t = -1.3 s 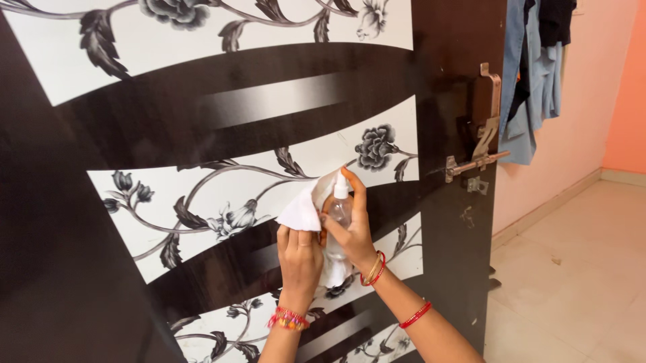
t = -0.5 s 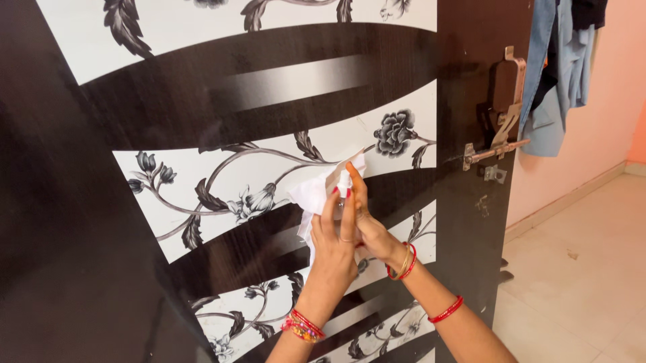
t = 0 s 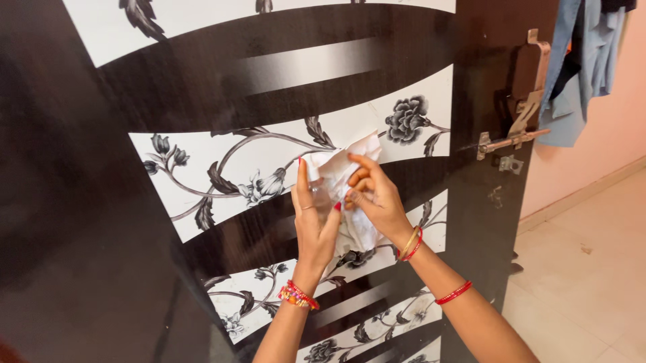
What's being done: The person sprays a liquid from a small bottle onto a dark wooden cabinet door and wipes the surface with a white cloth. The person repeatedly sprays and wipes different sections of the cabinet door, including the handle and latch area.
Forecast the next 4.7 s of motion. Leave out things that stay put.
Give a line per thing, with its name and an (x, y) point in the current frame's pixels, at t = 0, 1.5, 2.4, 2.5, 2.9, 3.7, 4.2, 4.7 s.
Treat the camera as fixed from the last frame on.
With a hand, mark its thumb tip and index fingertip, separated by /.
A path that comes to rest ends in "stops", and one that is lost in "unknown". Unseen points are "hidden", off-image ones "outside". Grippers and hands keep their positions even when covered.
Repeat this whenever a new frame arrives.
small clear spray bottle: (320, 196) (228, 272) (208, 293) (198, 294) (171, 308) (107, 340) outside outside
white cloth: (348, 187) (352, 128) (271, 173) (233, 143) (253, 237) (197, 164) (102, 220) (179, 325)
left hand: (334, 208)/(299, 162) (251, 269)/(200, 230) (235, 288)/(179, 251) (226, 287)/(166, 256) (202, 296)/(128, 272) (143, 318)/(51, 314) (71, 355)/outside (80, 356)/outside
right hand: (348, 192)/(350, 158) (328, 144)/(330, 112) (243, 198)/(218, 179) (208, 173)/(182, 152) (229, 268)/(194, 268) (171, 202)/(136, 174) (95, 253)/(33, 242) outside

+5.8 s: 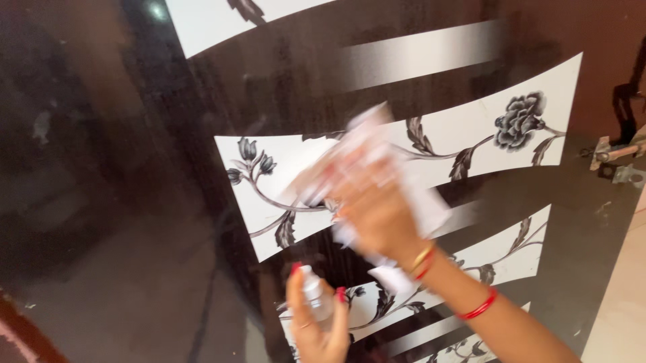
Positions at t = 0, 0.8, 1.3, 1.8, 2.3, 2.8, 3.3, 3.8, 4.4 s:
small clear spray bottle: (319, 300) (375, 251) (422, 240) (373, 238) (236, 334) (384, 297) (485, 240) (509, 256) (535, 264)
white cloth: (368, 182) (557, 141) (551, 142) (448, 178) (295, 292) (445, 220) (499, 235) (582, 178) (610, 188)
left hand: (339, 294)/(297, 269) (392, 257)/(366, 212) (432, 246)/(421, 193) (388, 241)/(362, 191) (264, 318)/(193, 300) (399, 297)/(373, 252) (492, 245)/(487, 191) (519, 263)/(514, 213) (543, 275)/(539, 227)
right hand: (343, 214)/(331, 185) (536, 140)/(552, 105) (530, 139)/(536, 107) (408, 196)/(398, 168) (258, 334)/(233, 301) (422, 231)/(415, 207) (470, 243)/(471, 223) (561, 182)/(566, 160) (592, 186)/(605, 173)

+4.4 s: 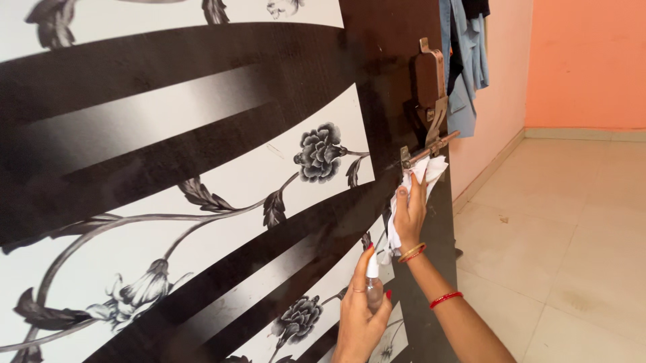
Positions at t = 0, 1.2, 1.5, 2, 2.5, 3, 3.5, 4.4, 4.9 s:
small clear spray bottle: (373, 290) (374, 300) (343, 337) outside outside outside outside outside outside
white cloth: (417, 187) (413, 241) (326, 277) (301, 295) (317, 252) (152, 305) outside outside outside
left hand: (384, 298)/(367, 249) (381, 302)/(369, 262) (352, 336)/(333, 296) outside/(285, 341) outside outside outside outside outside
right hand: (403, 189)/(410, 173) (408, 241)/(415, 224) (336, 291)/(330, 268) (289, 330)/(284, 301) (292, 273)/(286, 247) (100, 347)/(75, 323) outside outside outside

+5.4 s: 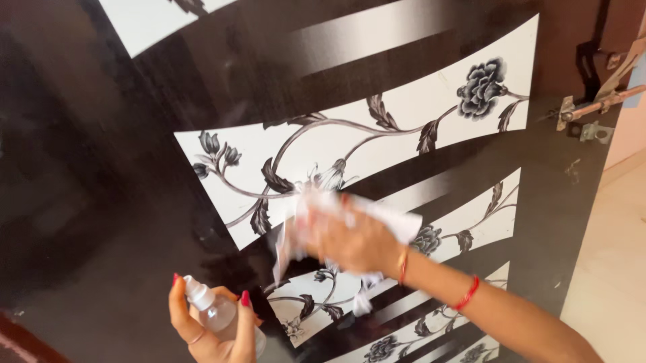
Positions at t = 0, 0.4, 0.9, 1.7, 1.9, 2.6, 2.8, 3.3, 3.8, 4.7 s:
small clear spray bottle: (219, 315) (170, 341) (179, 342) (432, 162) (426, 162) (379, 172) (474, 160) (500, 157) (513, 165) (554, 169)
white cloth: (338, 230) (179, 226) (239, 290) (567, 60) (534, 78) (433, 100) (571, 69) (613, 58) (613, 101) (612, 116)
metal sliding bolt latch with hasp: (601, 104) (601, 104) (601, 104) (601, 104) (601, 104) (601, 104) (601, 104) (601, 104) (601, 104) outside
left hand: (247, 300)/(176, 278) (202, 322)/(113, 318) (214, 320)/(127, 320) (435, 174)/(436, 115) (428, 169)/(422, 112) (403, 171)/(360, 131) (486, 169)/(481, 109) (508, 170)/(511, 107) (518, 177)/(522, 117) (557, 181)/(569, 125)
right hand: (310, 257)/(292, 238) (182, 270)/(136, 255) (236, 321)/(207, 327) (536, 63)/(557, 30) (506, 80)/(526, 47) (406, 131)/(400, 127) (543, 71)/(562, 38) (626, 36)/outside (622, 117)/(610, 89) (634, 150)/(607, 116)

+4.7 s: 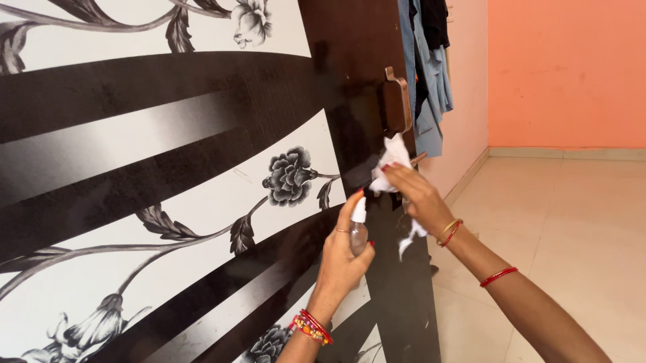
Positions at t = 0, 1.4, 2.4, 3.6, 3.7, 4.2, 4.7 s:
small clear spray bottle: (358, 236) (353, 230) (357, 238) (368, 261) (364, 267) (342, 292) outside
white cloth: (394, 169) (405, 167) (408, 197) (385, 221) (392, 241) (374, 278) (391, 252)
metal sliding bolt latch with hasp: (416, 159) (410, 167) (399, 165) stops
left hand: (365, 246)/(356, 191) (361, 241)/(349, 190) (365, 246)/(355, 198) (375, 269)/(364, 222) (370, 275)/(358, 226) (349, 298)/(338, 251) outside/(274, 320)
right hand: (418, 195)/(389, 170) (422, 176)/(399, 156) (420, 214)/(394, 188) (376, 241)/(384, 216) (389, 247)/(395, 227) (364, 294)/(368, 273) (389, 260)/(396, 236)

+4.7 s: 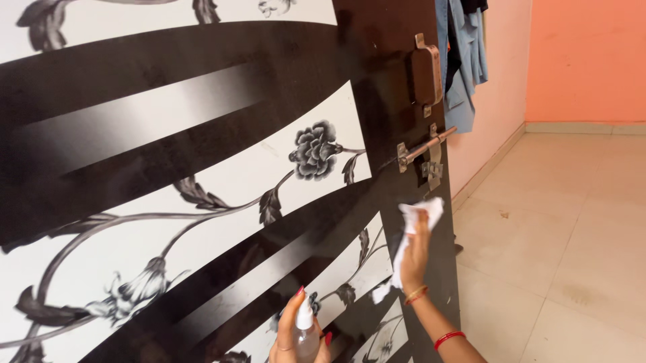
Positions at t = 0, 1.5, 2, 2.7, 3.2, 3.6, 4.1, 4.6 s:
small clear spray bottle: (307, 339) outside outside outside outside outside outside outside
white cloth: (414, 232) outside outside outside outside (330, 248) (226, 334) outside
left hand: (322, 337)/(300, 292) outside outside outside outside outside outside outside
right hand: (411, 239)/(419, 216) outside outside outside outside (319, 264)/(318, 236) outside/(180, 338) outside

